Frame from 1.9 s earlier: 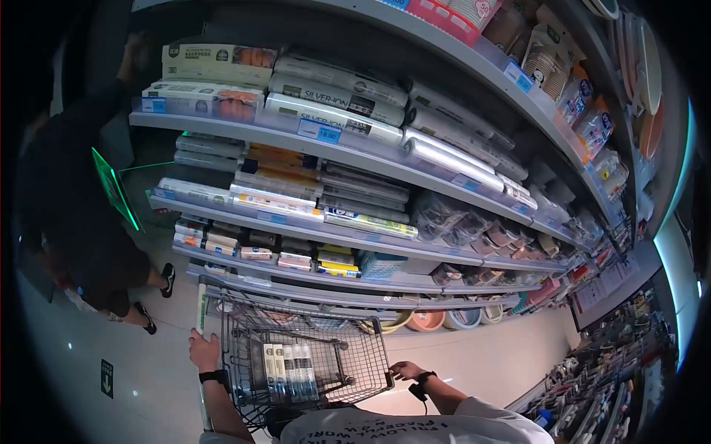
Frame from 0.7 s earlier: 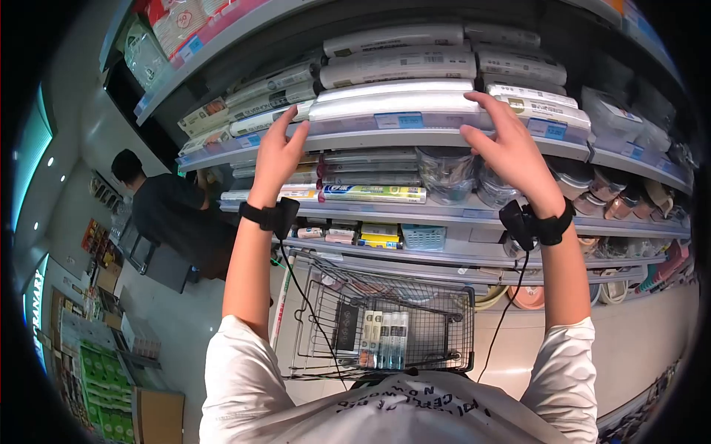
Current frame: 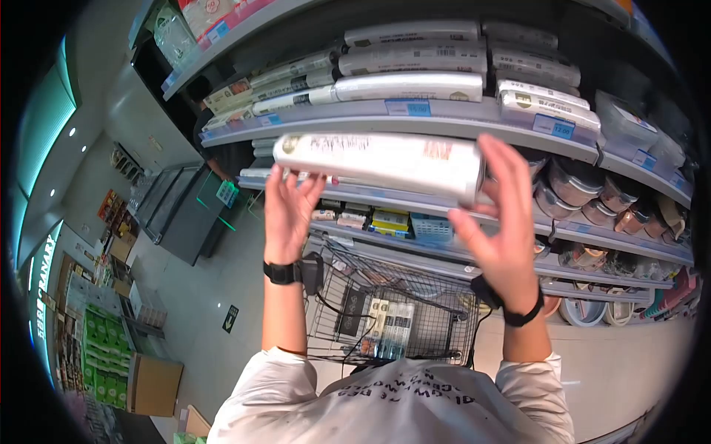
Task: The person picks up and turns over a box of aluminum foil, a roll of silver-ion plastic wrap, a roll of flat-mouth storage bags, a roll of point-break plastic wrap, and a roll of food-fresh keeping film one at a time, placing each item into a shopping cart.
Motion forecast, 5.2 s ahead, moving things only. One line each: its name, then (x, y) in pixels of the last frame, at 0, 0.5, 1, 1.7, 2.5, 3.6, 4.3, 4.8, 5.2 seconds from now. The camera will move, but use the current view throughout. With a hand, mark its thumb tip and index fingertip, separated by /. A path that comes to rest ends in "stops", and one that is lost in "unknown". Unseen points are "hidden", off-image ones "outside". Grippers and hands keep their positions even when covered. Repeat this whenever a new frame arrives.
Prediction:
long white roll of flat-mouth storage bags: (378, 161) (361, 301) (358, 300) (362, 296) (363, 299) (374, 302) (383, 299) stops
left hand: (273, 169)/(296, 153) (303, 276)/(316, 274) (297, 281)/(310, 274) (298, 284)/(308, 264) (310, 294)/(310, 261) (326, 289)/(333, 268) (330, 276)/(343, 267) (335, 282)/(347, 268) (324, 286)/(341, 278)
right hand: (456, 218)/(482, 145) (418, 330)/(421, 298) (421, 316)/(416, 307) (442, 309)/(430, 302) (442, 311)/(429, 306) (444, 315)/(433, 308) (450, 314)/(441, 301) (453, 307)/(433, 309) (445, 319)/(437, 303)

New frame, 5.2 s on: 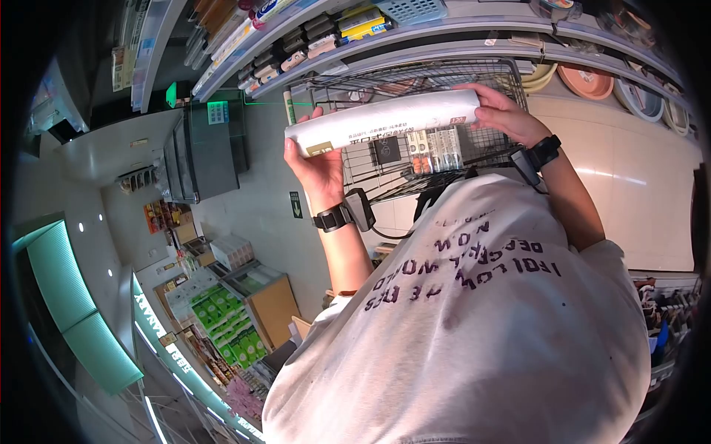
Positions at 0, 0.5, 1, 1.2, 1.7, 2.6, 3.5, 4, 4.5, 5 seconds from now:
long white roll of flat-mouth storage bags: (382, 118) (381, 128) (379, 129) (378, 128) (379, 125) (369, 139) (449, 122) (462, 126) (454, 137) (454, 137)
left hand: (284, 139)/(307, 115) (284, 155)/(299, 115) (286, 151)/(300, 124) (286, 151)/(301, 124) (294, 146)/(308, 124) (299, 160)/(302, 137) (412, 115)/(421, 120) (460, 139)/(462, 141) (434, 143)/(438, 142) (340, 129)/(349, 122)
right hand: (475, 109)/(455, 89) (474, 105)/(453, 97) (469, 117)/(451, 98) (468, 115)/(450, 98) (463, 119)/(448, 94) (445, 124)/(433, 105) (444, 136)/(453, 141) (458, 151)/(471, 152) (468, 149)/(470, 150) (550, 67)/(545, 64)

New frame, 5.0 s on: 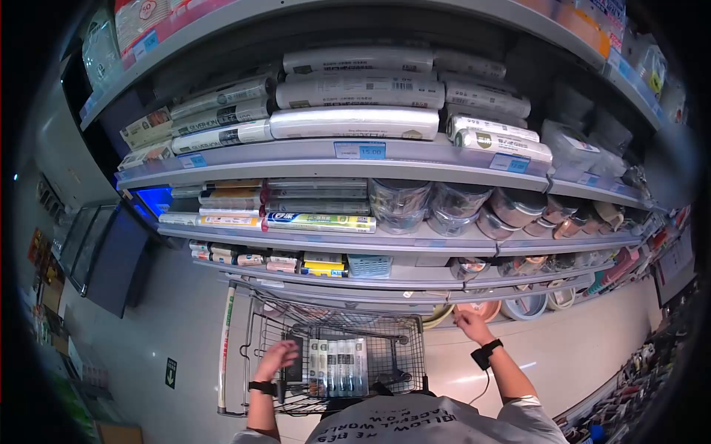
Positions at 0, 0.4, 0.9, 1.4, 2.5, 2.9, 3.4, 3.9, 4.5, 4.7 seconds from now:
short white roll of vest-style storage bags: (503, 144) (503, 144) (498, 140) (493, 146) (278, 383) (273, 386) (285, 388) (292, 373) (281, 368) (279, 368)
left hand: (285, 347)/(292, 343) (215, 260)/(232, 242) (490, 166)/(468, 136) (464, 183)/(432, 123) (233, 399)/(233, 373) (225, 395)/(230, 371) (235, 384)/(246, 362) (239, 366)/(248, 351) (221, 375)/(225, 355) (221, 380)/(222, 357)
right hand: (458, 320)/(454, 318) (555, 195)/(551, 187) (552, 166)/(556, 149) (583, 222)/(589, 188) (314, 403)/(299, 382) (300, 414)/(291, 391) (311, 423)/(310, 401) (310, 414)/(312, 392) (303, 389)/(297, 388) (299, 390)/(298, 378)

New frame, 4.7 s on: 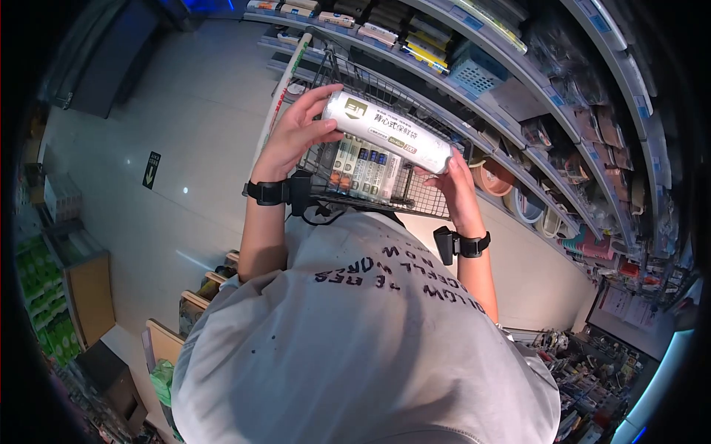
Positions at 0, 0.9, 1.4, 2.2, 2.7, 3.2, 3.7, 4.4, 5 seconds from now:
short white roll of vest-style storage bags: (388, 131) (373, 132) (379, 136) (372, 147) (390, 179) (407, 202) (391, 209) (385, 196) (385, 196)
left hand: (336, 118)/(338, 89) (306, 112)/(319, 108) (316, 124)/(324, 110) (314, 115)/(318, 128) (386, 134)/(375, 137) (432, 146)/(418, 147) (393, 172)/(392, 179) (355, 128)/(357, 117) (278, 121)/(267, 109)
right hand: (454, 156)/(433, 145) (417, 171)/(422, 145) (425, 177)/(415, 166) (405, 190)/(405, 162) (403, 207)/(409, 178) (421, 188)/(423, 185) (393, 193)/(395, 191) (394, 184)/(395, 185) (358, 211)/(359, 208)

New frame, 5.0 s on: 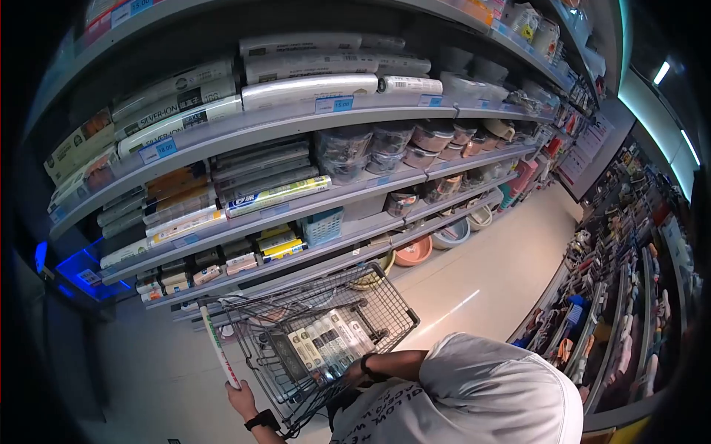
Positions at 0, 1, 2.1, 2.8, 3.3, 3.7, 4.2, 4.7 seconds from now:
white roll of food fresh-keeping film: (124, 254) (124, 254) (124, 254) (112, 255) (163, 351) (213, 332) (307, 304) (321, 325)
left hand: (242, 383)/(228, 379) (238, 379)/(229, 385) (144, 346)/(147, 341) (138, 330)/(142, 324) (132, 342)/(135, 330) (158, 334)/(170, 318) (256, 306)/(252, 291) (334, 340)/(319, 320)
right hand: (351, 387)/(350, 383) (341, 315)/(337, 318) (144, 274)/(136, 264) (123, 261)/(123, 241) (175, 355)/(175, 345) (266, 337)/(256, 315) (354, 304)/(344, 286) (357, 316)/(339, 283)

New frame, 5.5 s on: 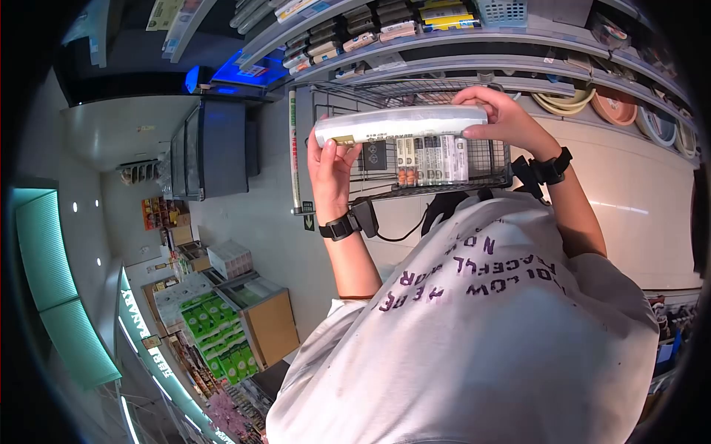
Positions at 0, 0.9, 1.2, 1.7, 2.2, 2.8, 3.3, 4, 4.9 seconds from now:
white roll of food fresh-keeping film: (400, 123) (414, 139) (419, 144) (413, 147) (414, 139) (410, 152) (425, 149) (476, 145) (472, 155)
left hand: (333, 140)/(326, 117) (349, 146)/(355, 119) (354, 143)/(362, 122) (355, 142)/(360, 129) (350, 146)/(359, 130) (367, 144)/(371, 132) (410, 147)/(415, 153) (445, 152)/(448, 156) (409, 124)/(414, 127)
right hand: (466, 130)/(456, 104) (479, 168)/(467, 133) (483, 161)/(474, 148) (475, 173)/(464, 152) (472, 153)/(462, 123) (453, 172)/(450, 154) (424, 159)/(431, 172) (463, 170)/(475, 176) (478, 182)/(479, 181)

